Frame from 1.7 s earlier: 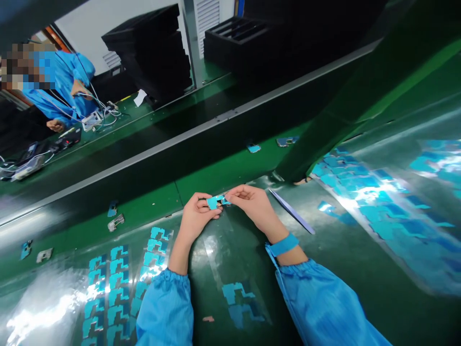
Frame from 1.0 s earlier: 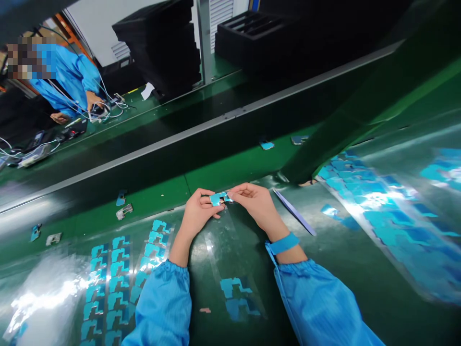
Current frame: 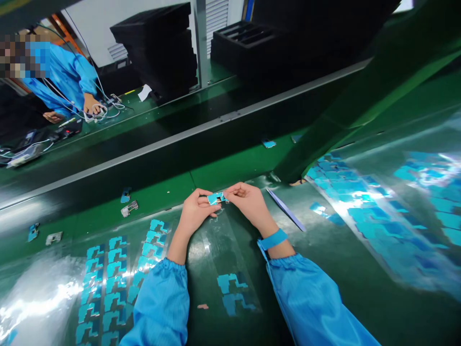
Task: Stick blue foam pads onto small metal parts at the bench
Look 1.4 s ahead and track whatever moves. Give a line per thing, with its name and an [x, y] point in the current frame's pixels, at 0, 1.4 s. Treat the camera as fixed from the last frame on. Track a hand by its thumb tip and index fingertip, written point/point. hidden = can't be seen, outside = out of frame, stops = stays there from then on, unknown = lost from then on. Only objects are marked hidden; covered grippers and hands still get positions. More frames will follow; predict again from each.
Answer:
small metal plate: [218, 199] [203, 173]
blue foam pad: [216, 198] [203, 173]
left hand: [223, 207]/[211, 197] [167, 196]/[167, 192]
right hand: [224, 194]/[227, 194] [221, 203]/[223, 190]

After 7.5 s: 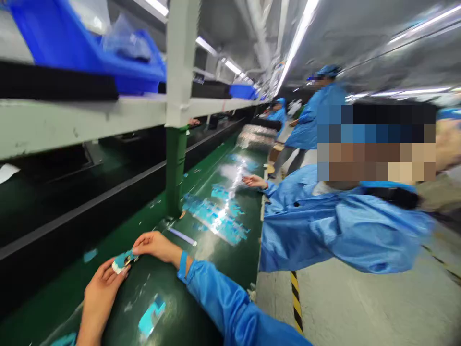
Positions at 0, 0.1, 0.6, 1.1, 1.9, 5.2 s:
small metal plate: [124, 262] [123, 262] [134, 261] [132, 261] [132, 261] [208, 253]
blue foam pad: [124, 259] [124, 259] [133, 261] [131, 261] [131, 261] [208, 252]
small metal plate: hidden hidden outside outside outside [113, 276]
right hand: [133, 251]/[136, 247] [133, 253]/[137, 250] [137, 255]/[142, 252] [135, 254]/[140, 253] [135, 254]/[140, 254] [205, 257]/[210, 235]

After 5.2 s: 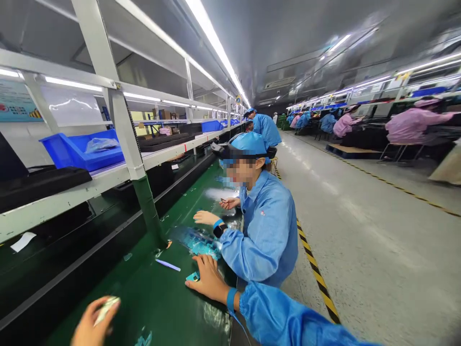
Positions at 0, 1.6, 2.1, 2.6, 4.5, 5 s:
small metal plate: [192, 278] hidden hidden hidden [204, 286] [204, 286]
blue foam pad: [192, 277] hidden hidden hidden [204, 285] [204, 285]
small metal plate: [107, 309] hidden [186, 266] [185, 268] [188, 288] [188, 288]
small metal plate: hidden outside outside [86, 312] hidden hidden
left hand: [120, 298]/[114, 299] outside unknown
right hand: [190, 282]/[193, 260] [182, 283]/[184, 280] [186, 280]/[188, 257] [187, 273]/[188, 259] unknown

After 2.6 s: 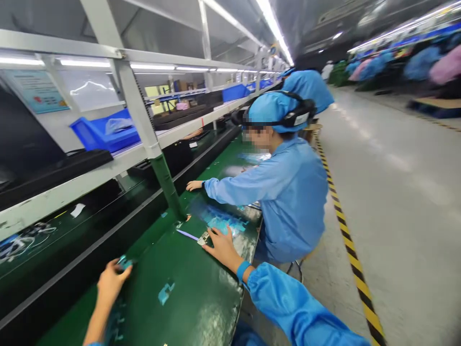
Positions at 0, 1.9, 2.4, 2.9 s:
small metal plate: [204, 238] [207, 255] stops
left hand: [141, 263]/[132, 258] [136, 266]/[133, 255] outside outside

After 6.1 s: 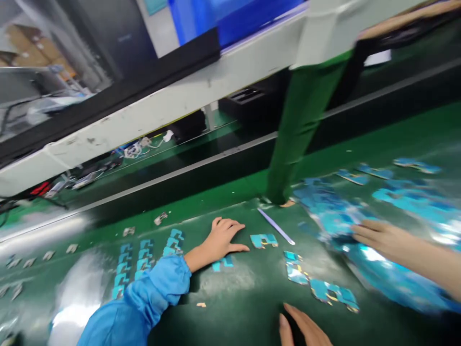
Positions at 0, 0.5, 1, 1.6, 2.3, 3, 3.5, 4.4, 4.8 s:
small metal plate: [161, 218] [165, 214] [197, 201] [230, 211] [234, 218] [235, 226] stops
blue foam pad: [222, 263] [222, 263] [222, 263] [222, 249] [240, 240] [229, 220] stops
left hand: [244, 250]/[241, 229] [162, 223]/[159, 212] [195, 209]/[194, 205] [224, 215]/[224, 208] [226, 218]/[227, 210] [226, 222]/[228, 213] stops

